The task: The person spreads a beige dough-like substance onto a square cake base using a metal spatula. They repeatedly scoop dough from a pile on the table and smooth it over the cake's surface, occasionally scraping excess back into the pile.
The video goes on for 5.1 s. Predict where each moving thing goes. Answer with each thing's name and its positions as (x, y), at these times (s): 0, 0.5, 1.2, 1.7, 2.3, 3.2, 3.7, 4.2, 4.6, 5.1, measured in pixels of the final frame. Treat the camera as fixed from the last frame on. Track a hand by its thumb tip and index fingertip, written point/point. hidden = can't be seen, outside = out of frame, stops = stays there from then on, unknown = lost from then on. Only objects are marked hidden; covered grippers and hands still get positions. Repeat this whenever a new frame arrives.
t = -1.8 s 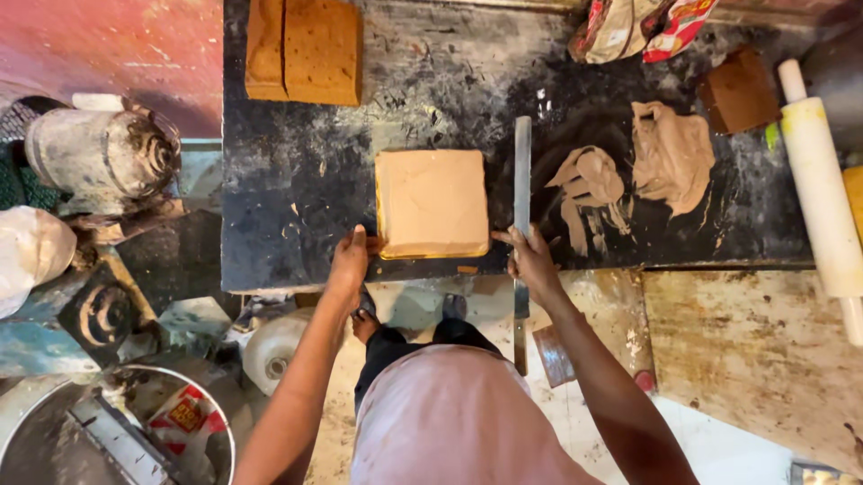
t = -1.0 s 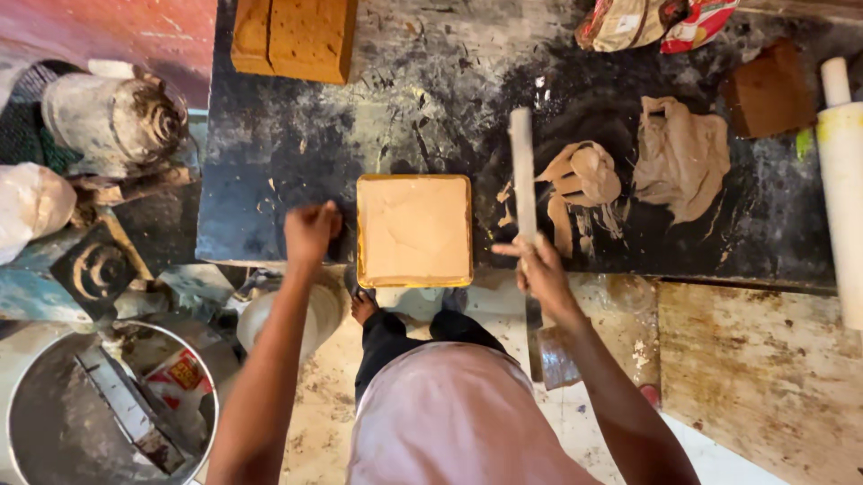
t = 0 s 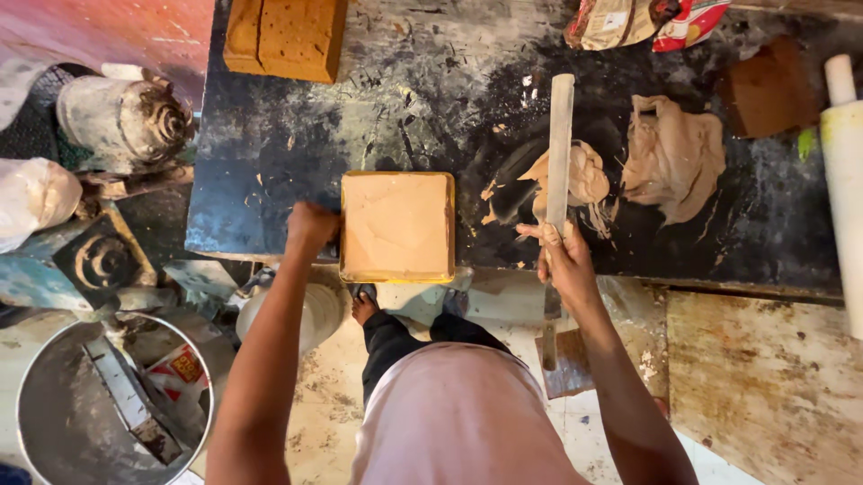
long metal spatula with wooden handle: (556, 222) (510, 224) (433, 318) (433, 278) (428, 274) (424, 285) (419, 338) (461, 286) (453, 293) (488, 239)
left hand: (337, 219)/(328, 224) (320, 292)/(324, 293) (312, 291)/(307, 302) (314, 273)/(304, 281) (311, 267)/(300, 275) (313, 276)/(307, 276) (257, 335)/(291, 312) (403, 381)/(411, 391) (387, 363)/(392, 367) (440, 317)/(447, 326)
right hand: (550, 227)/(541, 230) (510, 276)/(503, 241) (482, 352)/(464, 336) (468, 288)/(455, 282) (466, 289)/(455, 281) (473, 307)/(465, 300) (478, 353)/(457, 332) (429, 334)/(427, 332) (519, 247)/(519, 231) (539, 256)/(548, 234)

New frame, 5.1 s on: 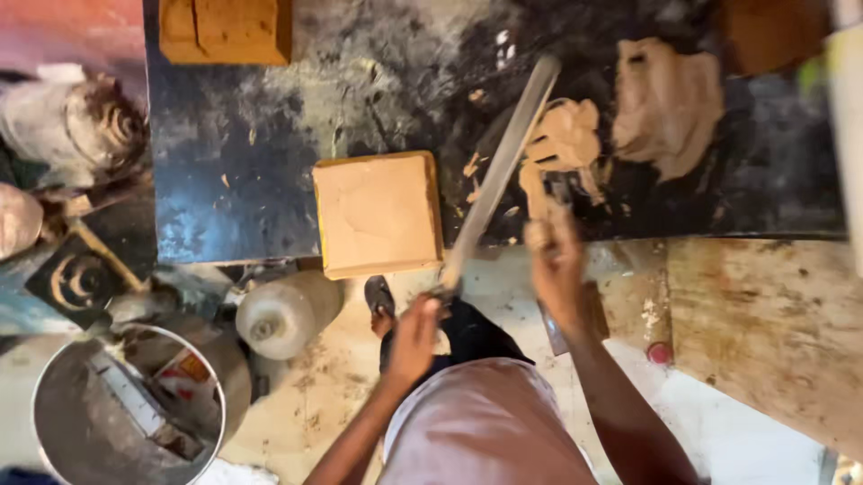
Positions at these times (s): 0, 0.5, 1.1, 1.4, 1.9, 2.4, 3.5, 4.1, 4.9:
long metal spatula with wooden handle: (477, 220) (440, 131) (474, 253) (480, 261) (460, 287) (415, 366) (403, 291) (409, 292) (386, 347)
left hand: (431, 313)/(440, 320) (328, 306)/(369, 282) (252, 208)/(313, 213) (282, 185)/(302, 202) (263, 267)/(288, 264) (268, 313)/(288, 301) (278, 301)/(243, 300) (283, 306)/(265, 304) (239, 364)/(269, 356)
right hand: (537, 236)/(545, 210) (436, 138)/(428, 145) (465, 251)/(458, 259) (472, 265)/(462, 269) (453, 338)/(450, 316) (444, 381)/(423, 363) (444, 300)/(428, 295) (451, 306)/(433, 300) (461, 363)/(433, 343)

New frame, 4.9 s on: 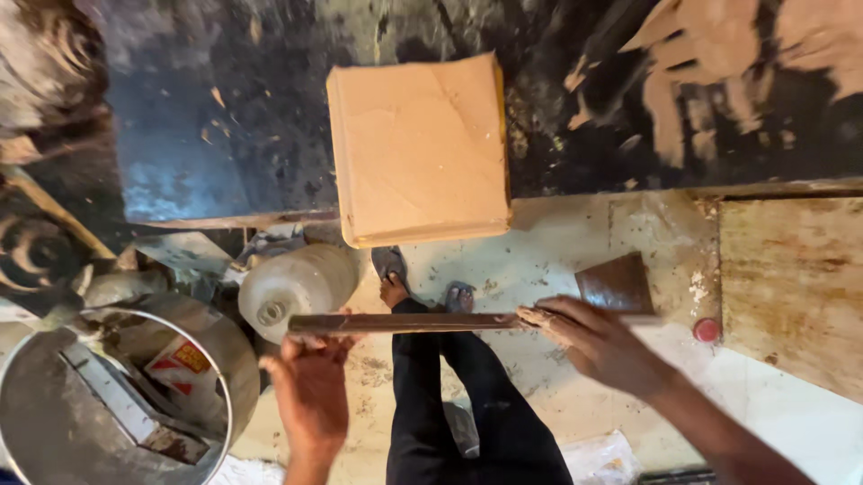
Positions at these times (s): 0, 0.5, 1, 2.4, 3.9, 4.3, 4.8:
square frosted cake on gold board: (421, 150) (421, 150) (421, 150) (414, 184) (395, 193) stops
long metal spatula with wooden handle: (475, 322) (598, 278) (522, 309) (563, 176) (493, 170) (491, 175) (492, 177)
left hand: (286, 357)/(323, 342) (497, 404)/(498, 408) (430, 375)/(431, 374) (287, 209)/(347, 207) (306, 180)/(273, 159) (309, 189)/(275, 168) (308, 189)/(274, 167)
right hand: (564, 337)/(528, 313) (563, 347)/(550, 342) outside (553, 169)/(535, 184) (534, 190)/(501, 175) stops

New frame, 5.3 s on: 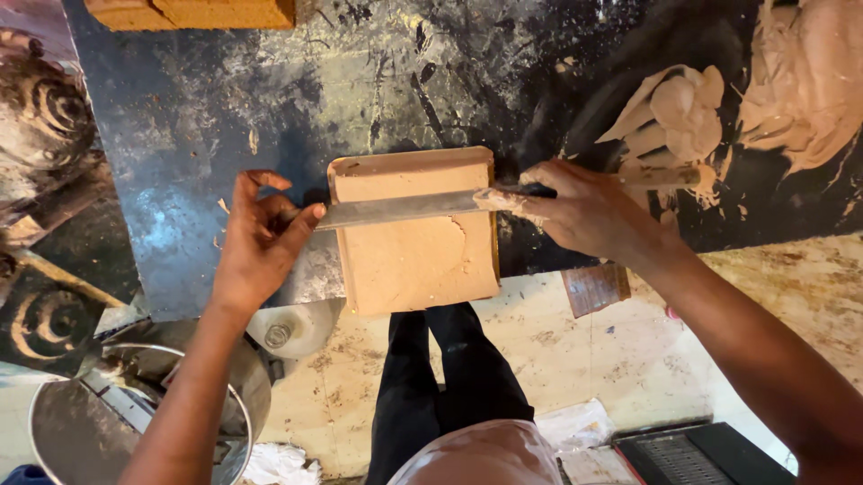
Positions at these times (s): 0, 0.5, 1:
long metal spatula with wooden handle: (494, 198) (492, 228) (497, 248)
left hand: (317, 211)/(284, 186) (327, 241)/(297, 216) (340, 260)/(313, 234)
right hand: (536, 216)/(507, 201) (544, 248)/(515, 233) (554, 263)/(524, 252)

